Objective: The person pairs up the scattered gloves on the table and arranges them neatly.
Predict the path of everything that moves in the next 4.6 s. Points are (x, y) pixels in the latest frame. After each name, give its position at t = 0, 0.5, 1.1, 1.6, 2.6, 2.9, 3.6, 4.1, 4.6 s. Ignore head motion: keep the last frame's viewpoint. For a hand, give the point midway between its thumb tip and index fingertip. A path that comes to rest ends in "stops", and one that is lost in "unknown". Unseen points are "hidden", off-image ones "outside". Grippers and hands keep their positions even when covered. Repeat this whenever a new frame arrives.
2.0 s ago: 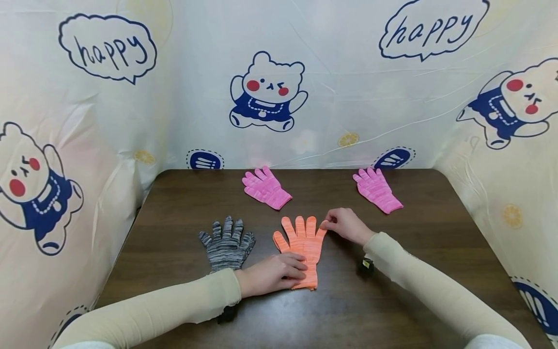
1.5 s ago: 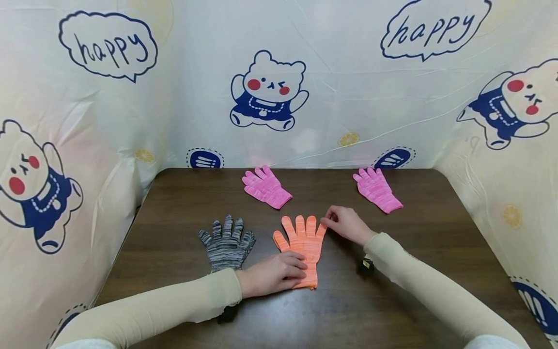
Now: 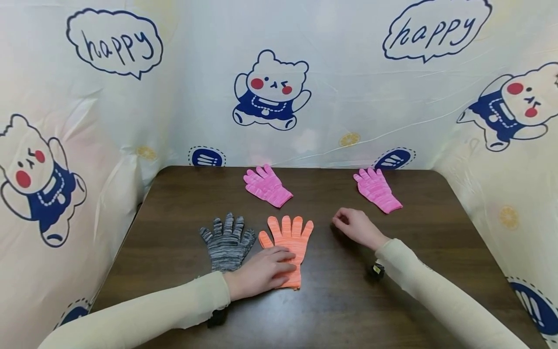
pink knit glove: (268, 187) (268, 187) (268, 187) (268, 187) (267, 189) (268, 188) (273, 190) (281, 190) (296, 193)
right hand: (326, 223) (323, 222) (308, 211) (283, 195) (264, 190) (264, 191) (270, 191) (279, 188) (295, 192)

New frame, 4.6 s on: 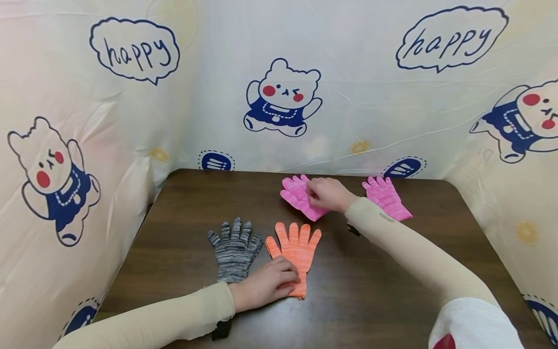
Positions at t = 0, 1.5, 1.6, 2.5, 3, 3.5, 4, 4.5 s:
pink knit glove: (304, 199) (348, 246) (348, 250) (347, 262) stops
right hand: (303, 197) (350, 251) (350, 255) (339, 263) (338, 266) (342, 264) stops

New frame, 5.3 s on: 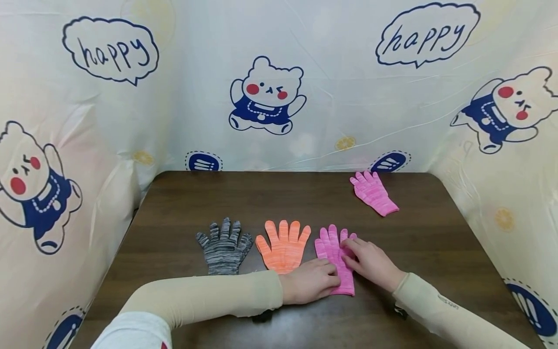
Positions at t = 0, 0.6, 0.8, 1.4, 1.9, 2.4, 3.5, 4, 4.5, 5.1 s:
pink knit glove: (373, 194) (373, 194) (373, 194) (373, 194) (371, 192) (372, 192) (379, 200) (380, 204) (376, 209) (371, 213)
right hand: (333, 255) (335, 253) (340, 242) (364, 209) (371, 201) (370, 200) (379, 206) (380, 207) (376, 212) (374, 216)

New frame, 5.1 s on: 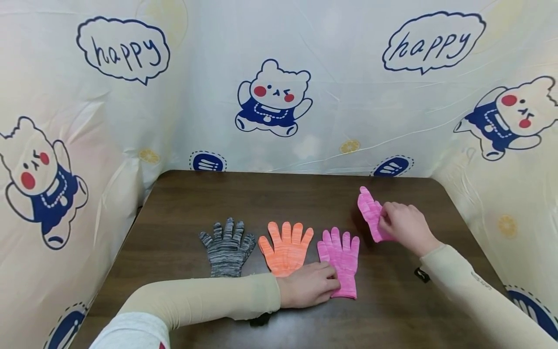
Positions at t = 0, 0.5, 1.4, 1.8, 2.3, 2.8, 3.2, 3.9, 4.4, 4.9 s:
pink knit glove: (375, 216) (379, 233) (384, 261) stops
left hand: (328, 294) (327, 295) (326, 295) (326, 295) (328, 294) (348, 300) (369, 308) (379, 314) (374, 311) (370, 308)
right hand: (377, 219) (380, 238) (383, 269) (379, 268) (377, 262) (383, 240) (374, 234) stops

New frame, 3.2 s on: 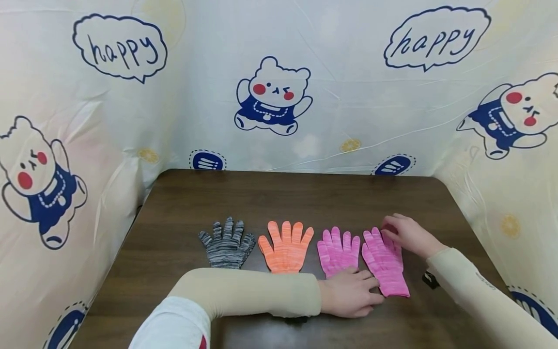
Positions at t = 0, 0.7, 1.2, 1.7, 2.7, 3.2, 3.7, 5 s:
pink knit glove: (385, 262) (384, 262) (383, 262) (384, 262) (381, 256) (368, 256) (355, 258) (341, 262)
left hand: (370, 309) (380, 315) (374, 312) (370, 308) (369, 301) (353, 300) (342, 302) (325, 307)
right hand: (374, 234) (370, 233) (370, 233) (371, 233) (375, 224) (366, 223) (352, 223) (332, 231)

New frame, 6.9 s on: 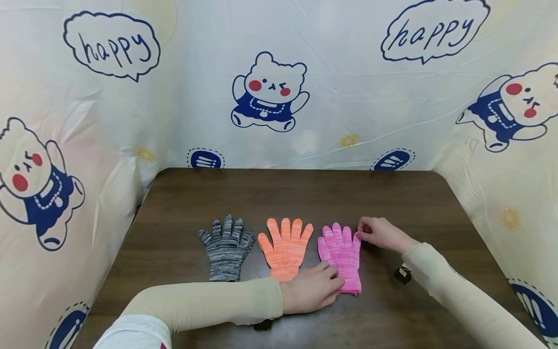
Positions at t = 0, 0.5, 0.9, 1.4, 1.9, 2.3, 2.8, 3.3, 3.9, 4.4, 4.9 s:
left hand: (331, 293) (329, 292) (335, 291) (337, 292) (345, 304) (344, 304) (344, 304) (343, 301) (332, 291) (333, 269) (331, 227)
right hand: (350, 236) (351, 237) (351, 236) (349, 234) (349, 233) (341, 231) (340, 230) (344, 229) (342, 263) (341, 276) (341, 277)

